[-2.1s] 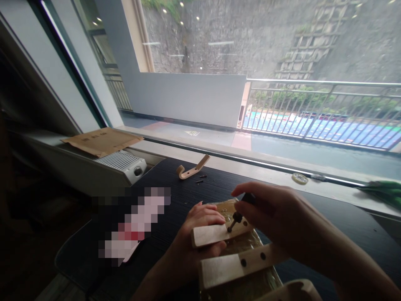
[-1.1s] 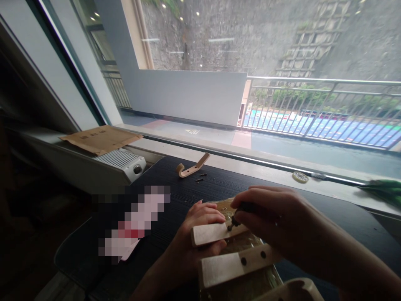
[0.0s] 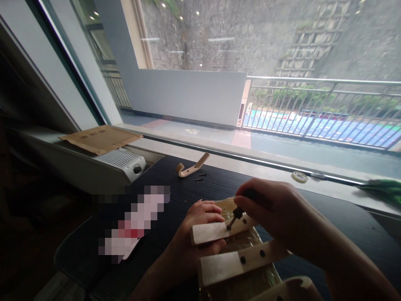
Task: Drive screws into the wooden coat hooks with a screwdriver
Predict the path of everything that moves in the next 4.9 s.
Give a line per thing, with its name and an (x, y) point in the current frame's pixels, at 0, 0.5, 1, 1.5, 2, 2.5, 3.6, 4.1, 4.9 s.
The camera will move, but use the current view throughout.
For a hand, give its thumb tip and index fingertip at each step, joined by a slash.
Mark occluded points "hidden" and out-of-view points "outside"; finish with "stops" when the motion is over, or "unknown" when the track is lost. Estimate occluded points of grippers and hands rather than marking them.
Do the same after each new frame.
small black-handled screwdriver: (242, 207) (241, 211) (240, 208) (242, 204) (240, 214) (242, 206) (242, 218) (241, 211) (236, 211)
left hand: (222, 243)/(225, 227) (222, 242)/(227, 228) (222, 242)/(225, 226) (221, 240)/(225, 228) (222, 241)/(227, 230) (222, 241)/(224, 227) (217, 237)/(222, 224) stops
right hand: (238, 200)/(241, 208) (236, 215)/(233, 218) (237, 206)/(232, 206) (239, 194)/(241, 200) (233, 220)/(227, 224) (240, 200)/(244, 207) (255, 226)/(253, 235) (246, 215)/(250, 225) (247, 216)/(252, 226)

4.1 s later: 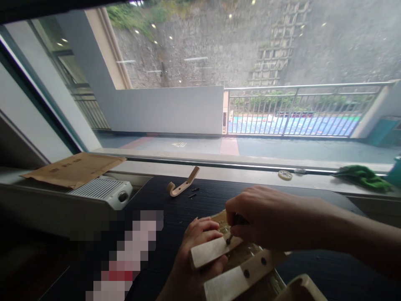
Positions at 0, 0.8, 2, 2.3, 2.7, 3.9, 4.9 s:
right hand: (243, 227)/(248, 236) (243, 227)/(249, 237) (226, 223)/(239, 231) (226, 219)/(241, 228) (223, 218)/(242, 225) (233, 220)/(245, 232) (240, 222)/(243, 232)

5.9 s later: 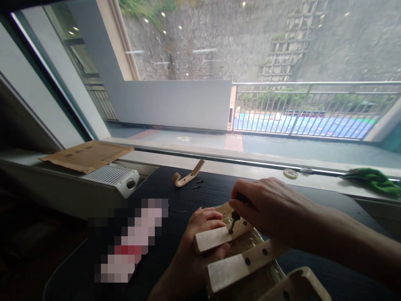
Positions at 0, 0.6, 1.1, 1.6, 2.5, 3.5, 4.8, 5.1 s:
right hand: (235, 200)/(248, 210) (232, 204)/(244, 213) (242, 213)/(255, 223) (231, 197)/(245, 209) (236, 197)/(249, 205) (245, 210)/(254, 219) (234, 210)/(250, 219) (236, 200)/(252, 208)

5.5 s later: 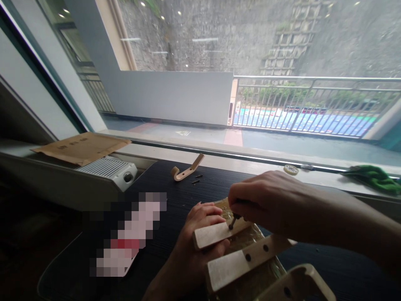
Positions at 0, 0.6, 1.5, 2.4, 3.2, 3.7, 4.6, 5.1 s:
right hand: (241, 206)/(254, 217) (242, 205)/(255, 212) (246, 208)/(252, 217) (243, 205)/(253, 211) (241, 212)/(256, 221) (233, 203)/(248, 212) (232, 206)/(246, 213) (241, 212)/(253, 219)

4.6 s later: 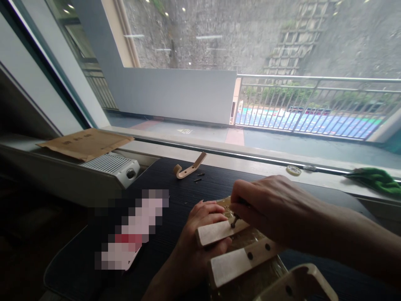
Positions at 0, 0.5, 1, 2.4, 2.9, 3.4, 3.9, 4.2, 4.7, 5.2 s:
small black-handled screwdriver: (240, 210) (247, 209) (242, 206) (242, 215) (246, 205) (243, 206) (244, 218) (245, 208) (243, 217) (243, 205)
right hand: (235, 204)/(249, 212) (245, 211)/(256, 218) (237, 196)/(253, 208) (257, 223)/(256, 235) (247, 203)/(254, 208) (241, 205)/(254, 213) (257, 223)/(255, 238) (243, 207)/(257, 217) (258, 220)/(255, 233) (242, 198)/(255, 207)

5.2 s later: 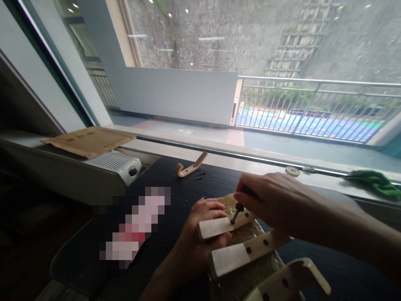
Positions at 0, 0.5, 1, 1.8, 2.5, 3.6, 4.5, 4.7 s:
right hand: (242, 195)/(254, 204) (243, 202)/(253, 213) (248, 206)/(256, 214) (247, 198)/(259, 208) (239, 202)/(245, 206) unknown

